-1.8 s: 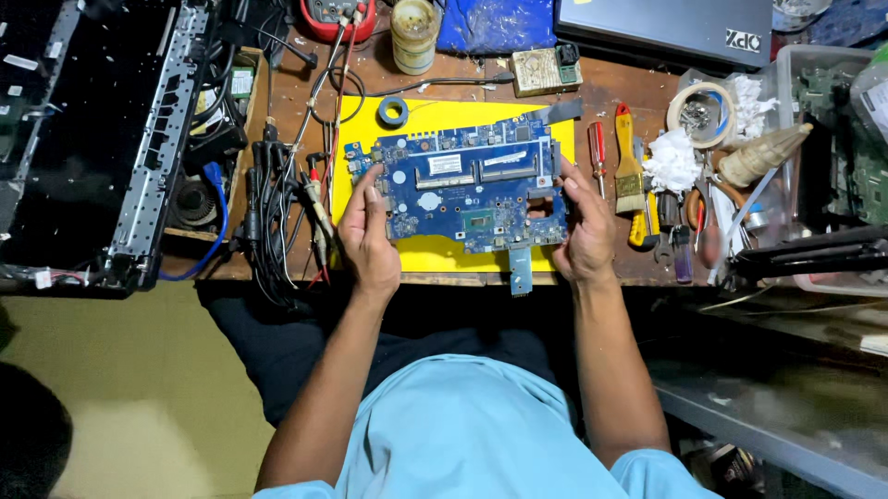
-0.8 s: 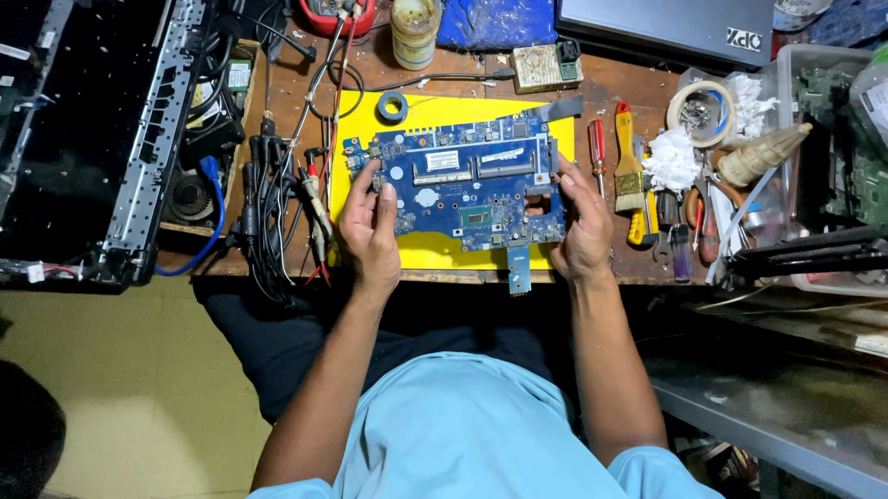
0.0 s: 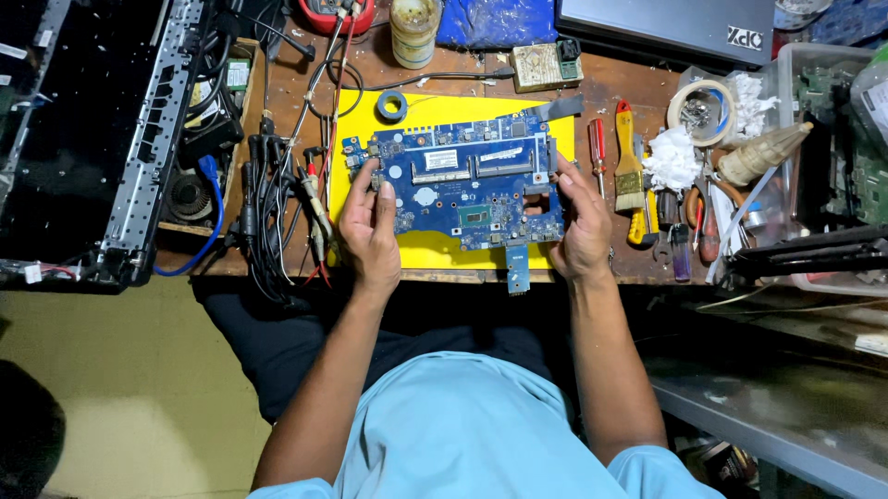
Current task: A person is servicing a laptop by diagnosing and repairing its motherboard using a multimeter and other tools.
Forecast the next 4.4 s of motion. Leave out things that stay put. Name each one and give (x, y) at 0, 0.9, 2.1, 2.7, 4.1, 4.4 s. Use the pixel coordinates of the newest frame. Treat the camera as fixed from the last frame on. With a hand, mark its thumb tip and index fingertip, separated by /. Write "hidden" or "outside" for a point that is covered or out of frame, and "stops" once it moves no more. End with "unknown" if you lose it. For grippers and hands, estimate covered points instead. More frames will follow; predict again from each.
blue motherboard with two RAM slots: (466, 184) (457, 179) (351, 148) (416, 150) (579, 129) (564, 133)
blue motherboard with round fan cutout: (354, 151) (354, 151) (354, 151) (354, 151) (456, 179) (452, 185)
green circuit board: hidden hidden (468, 166) outside (505, 9) (505, 9)
left hand: (387, 189)/(370, 158) (377, 186)/(364, 164) (311, 181)/(316, 201) (366, 159)/(370, 162) (410, 177)/(419, 131) (415, 180)/(417, 135)
right hand: (567, 179)/(556, 151) (557, 181)/(549, 151) (491, 192)/(490, 139) (494, 38)/(535, 22) (636, 144)/(637, 131) (625, 142)/(624, 130)

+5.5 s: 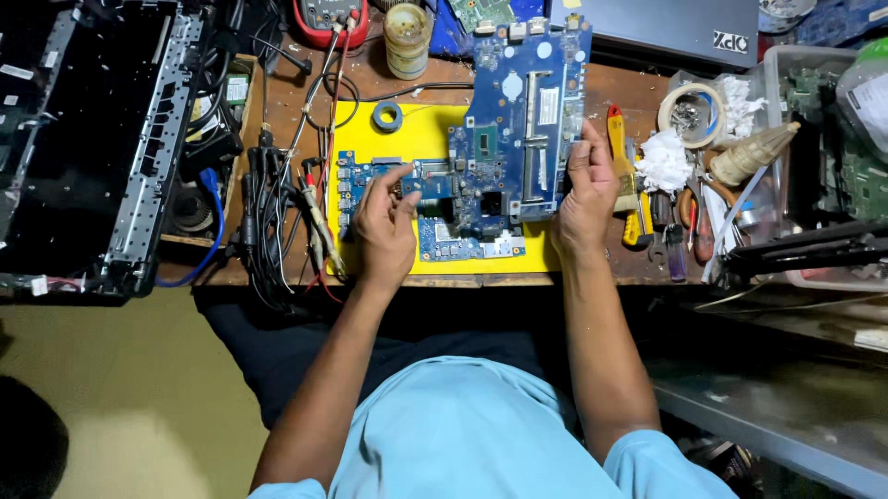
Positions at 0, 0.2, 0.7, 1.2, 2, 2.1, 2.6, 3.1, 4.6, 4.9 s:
blue motherboard with two RAM slots: (523, 128) (516, 133) (510, 137) (508, 136) (508, 135) (508, 135) (510, 132) (508, 132) (504, 142) (508, 134)
right hand: (589, 145)/(587, 125) (588, 155)/(583, 128) (582, 164)/(571, 142) (582, 167)/(571, 144) (582, 172)/(570, 143) (582, 171)/(569, 140) (580, 172)/(573, 139) (574, 168)/(567, 132) (569, 164)/(561, 127) (564, 167)/(562, 127)

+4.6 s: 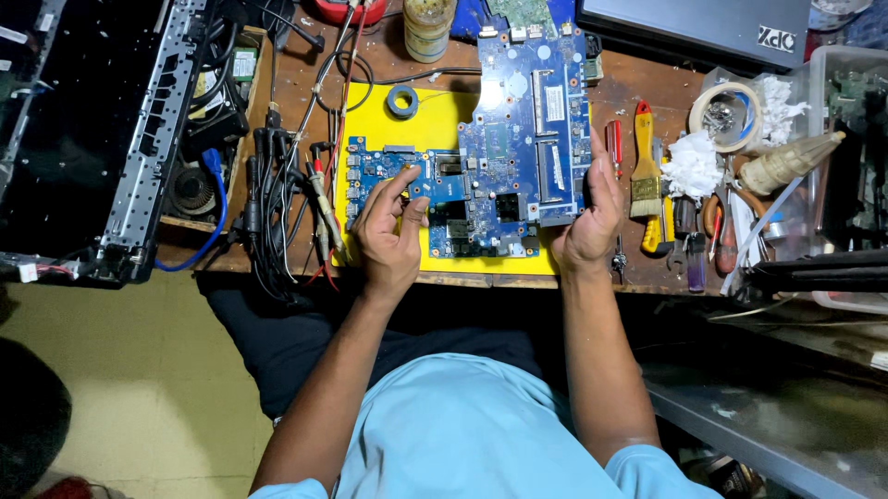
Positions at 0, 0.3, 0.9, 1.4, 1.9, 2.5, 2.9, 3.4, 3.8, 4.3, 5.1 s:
left hand: (418, 197)/(414, 170) (417, 198)/(414, 170) (416, 196)/(416, 171) (416, 195)/(415, 169) (430, 189)/(428, 170) (442, 195)/(435, 180) (445, 195)/(441, 181) (449, 197)/(444, 183) (435, 190)/(438, 180) (422, 181)/(433, 183) outside
right hand: (596, 166)/(590, 125) (590, 169)/(591, 125) (588, 171)/(591, 127) (592, 171)/(593, 127) (574, 152)/(594, 120) (559, 158)/(580, 130) (563, 158)/(583, 130) (560, 159)/(583, 129) (567, 154)/(586, 128) (543, 154)/(541, 140) outside

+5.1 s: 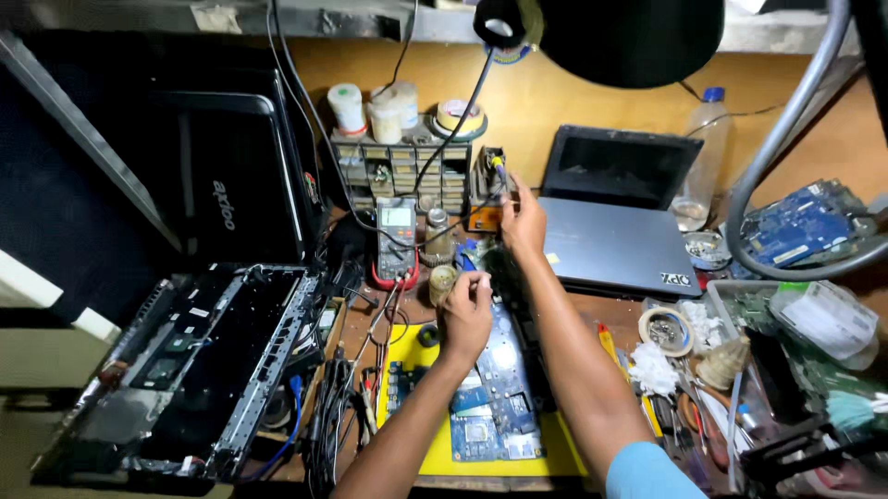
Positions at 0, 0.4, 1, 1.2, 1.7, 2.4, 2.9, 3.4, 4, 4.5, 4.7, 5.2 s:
yellow and blue soldering iron: (504, 177) (500, 169) (531, 279) (548, 279) (563, 288) (541, 314) (543, 313) (547, 314) (561, 332) (598, 436) (604, 436) (587, 421)
small blue solder wire spool: (429, 335) (429, 335) (434, 330) (438, 333) (429, 329) (420, 274) (432, 267) (429, 267) (408, 326) (453, 427) (462, 422) (473, 404)
left hand: (483, 281)/(488, 279) (496, 285)/(502, 284) (438, 345)/(435, 338) (441, 341)/(436, 329) (436, 331)/(431, 324) (438, 280)/(434, 281) (443, 275)/(439, 279) (439, 273)/(435, 281) (415, 315)/(415, 315) (465, 415)/(465, 411) (475, 411)/(474, 407) (487, 399)/(487, 398)
right hand: (504, 198)/(510, 174) (503, 172)/(501, 160) (549, 271)/(539, 278) (548, 279)/(552, 279) (566, 291)/(565, 282) (553, 325)/(551, 310) (555, 325)/(554, 311) (560, 326)/(558, 312) (599, 348)/(569, 324) (611, 437)/(598, 424) (632, 448)/(606, 431) (588, 417)/(591, 413)

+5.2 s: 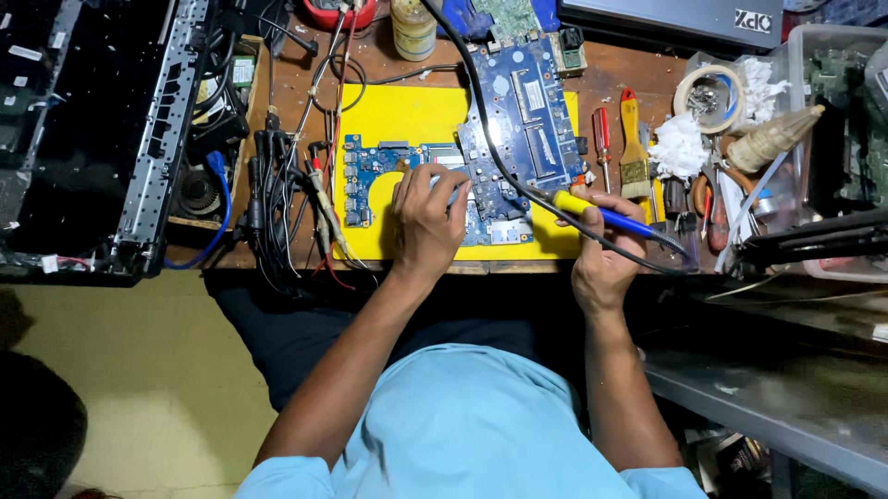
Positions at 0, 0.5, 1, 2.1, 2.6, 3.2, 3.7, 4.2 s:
small blue solder wire spool: (447, 189) (451, 169) (452, 168) (452, 166) (453, 164) stops
left hand: (464, 183)/(465, 182) (471, 176)/(472, 175) (473, 175)/(474, 174) (473, 177)/(475, 175) (470, 173)/(473, 171) stops
right hand: (593, 206)/(596, 201) (589, 198)/(591, 194) (582, 195)/(586, 194) stops

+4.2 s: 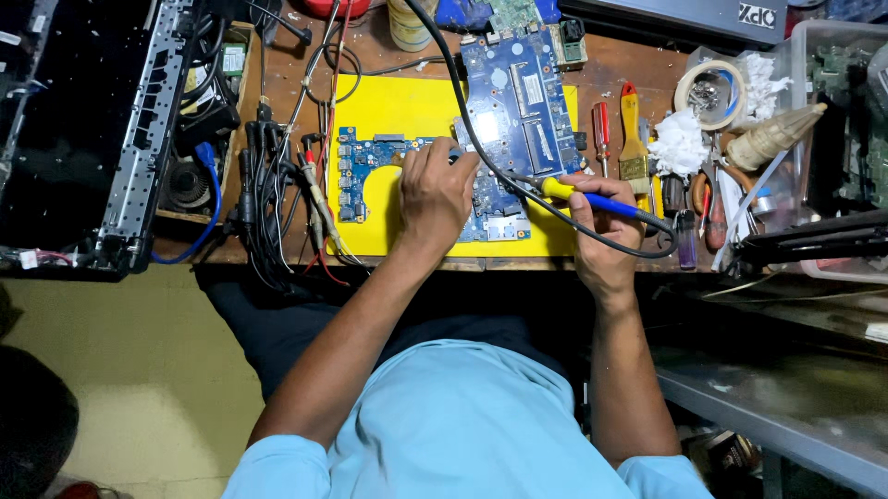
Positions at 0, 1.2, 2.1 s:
yellow and blue soldering iron: (577, 195) (592, 183) (593, 195)
right hand: (577, 190)/(581, 187) (592, 187)/(601, 181) (597, 194)/(604, 192)

